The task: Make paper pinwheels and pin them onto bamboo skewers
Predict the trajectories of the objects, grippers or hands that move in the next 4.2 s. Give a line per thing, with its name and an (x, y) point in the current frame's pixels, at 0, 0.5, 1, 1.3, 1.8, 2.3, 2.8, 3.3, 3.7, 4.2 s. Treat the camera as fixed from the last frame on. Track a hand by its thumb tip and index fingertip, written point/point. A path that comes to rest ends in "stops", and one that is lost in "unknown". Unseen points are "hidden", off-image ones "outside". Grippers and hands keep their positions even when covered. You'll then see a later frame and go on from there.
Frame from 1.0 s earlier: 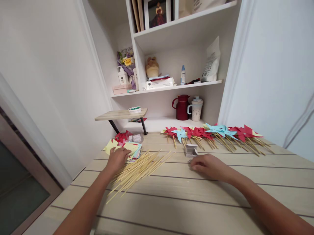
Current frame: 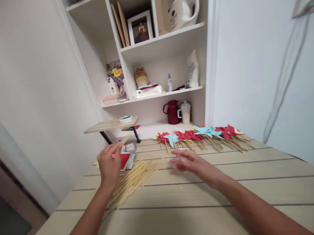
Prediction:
yellow paper square: (122, 143) (184, 156) (182, 160) (183, 162) (173, 158) (173, 156) (173, 160) (172, 163) (161, 158) (163, 159)
left hand: (120, 147)/(123, 146) (181, 168)/(192, 164) (170, 156)/(170, 155) (171, 158)/(173, 161) (168, 158)/(169, 162) (169, 159)/(171, 166) (168, 157)/(168, 151) (172, 160)/(170, 155) (161, 155)/(159, 153) (162, 156)/(161, 151)
right hand: (181, 158)/(173, 153) (184, 152)/(181, 149) (182, 153)/(181, 154) (181, 155)/(181, 157) (180, 162)/(178, 155) (182, 157)/(182, 154) (181, 159)/(181, 154) (180, 161)/(178, 157) (182, 161)/(177, 151) (177, 169)/(171, 167)

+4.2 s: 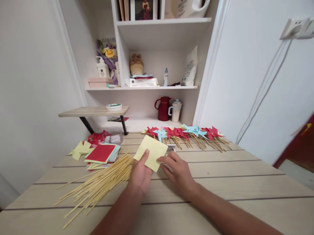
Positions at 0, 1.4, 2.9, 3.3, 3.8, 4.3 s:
yellow paper square: (151, 153) (160, 148) (171, 147) (169, 151) (164, 157) (164, 158)
left hand: (151, 149)/(150, 144) (165, 156)/(162, 145) (156, 149)/(156, 146) (166, 155)/(164, 154) (165, 157)/(164, 160) (165, 157)/(164, 160)
right hand: (164, 164)/(158, 162) (166, 155)/(167, 162) (173, 150)/(171, 149) (170, 153)/(169, 152) (168, 154)/(167, 158) (166, 157)/(165, 158)

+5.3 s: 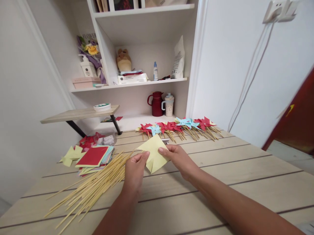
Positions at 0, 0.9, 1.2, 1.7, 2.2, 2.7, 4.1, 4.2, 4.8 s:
yellow paper square: (154, 153) (155, 154) (155, 154) (141, 149) (144, 149) (147, 147) (153, 150) (154, 151) (156, 154)
left hand: (151, 152)/(152, 154) (154, 153)/(156, 154) (156, 156)/(155, 155) (141, 149)/(141, 149) (145, 150)/(145, 151) (149, 151)/(148, 151) (152, 153)/(151, 155) (153, 154)/(152, 157) (154, 155)/(153, 160)
right hand: (158, 148)/(157, 156) (157, 154)/(157, 156) (157, 154)/(158, 157) (159, 157)/(154, 142) (154, 160)/(151, 160) (156, 154)/(156, 158) (157, 154)/(157, 141) (157, 155)/(154, 149) (155, 158)/(153, 151)

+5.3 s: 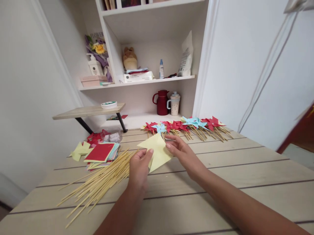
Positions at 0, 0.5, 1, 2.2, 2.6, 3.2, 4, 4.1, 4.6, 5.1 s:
left hand: (155, 150)/(154, 151) (159, 152)/(157, 154) (161, 152)/(161, 154) (155, 148)/(156, 150) (158, 151)/(157, 150) (158, 151)/(157, 152) (158, 153)/(157, 160) (158, 154)/(158, 160) (160, 152)/(160, 155) (159, 151)/(158, 150)
right hand: (165, 145)/(164, 139) (160, 153)/(160, 153) (163, 151)/(162, 153) (160, 153)/(162, 158) (161, 153)/(163, 158) (161, 153)/(163, 159) (161, 156)/(159, 151) (161, 154)/(160, 152) (162, 154)/(160, 152) (163, 152)/(162, 152)

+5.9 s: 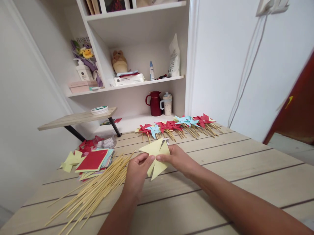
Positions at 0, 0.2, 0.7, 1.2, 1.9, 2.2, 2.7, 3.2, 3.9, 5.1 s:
yellow paper square: (156, 157) (155, 156) (141, 150) (144, 148) (147, 149) (148, 150) (152, 151) (155, 152) (160, 141) (162, 141)
left hand: (157, 157)/(156, 158) (156, 156)/(155, 158) (140, 150)/(141, 149) (147, 152)/(147, 152) (152, 153)/(151, 153) (152, 154)/(152, 153) (150, 154)/(150, 161) (153, 156)/(155, 162) (149, 149)/(150, 145) (161, 145)/(159, 146)
right hand: (155, 158)/(155, 159) (155, 157)/(155, 158) (156, 162)/(147, 155) (153, 157)/(155, 161) (155, 155)/(159, 160) (155, 156)/(159, 161) (154, 157)/(155, 144) (156, 159)/(154, 154) (159, 146)/(158, 140) (160, 146)/(158, 140)

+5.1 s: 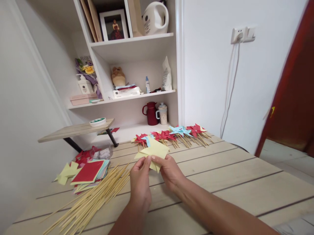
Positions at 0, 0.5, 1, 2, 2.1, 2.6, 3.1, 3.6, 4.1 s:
yellow paper square: (154, 153) (152, 156) (140, 154) (145, 156) (145, 156) (147, 156) (148, 157) (151, 160) (152, 158)
left hand: (153, 157)/(152, 157) (150, 155)/(149, 157) (137, 155)/(136, 154) (146, 156)/(147, 157) (147, 156)/(147, 157) (149, 157)/(148, 158) (148, 158)/(148, 159) (150, 161)/(153, 164) (150, 158)/(148, 154)
right hand: (151, 157)/(150, 151) (151, 158)/(152, 152) (154, 163)/(145, 158) (151, 159)/(154, 163) (151, 158)/(155, 163) (152, 157)/(156, 162) (153, 157)/(155, 158) (152, 159)/(152, 156) (153, 157)/(158, 161)

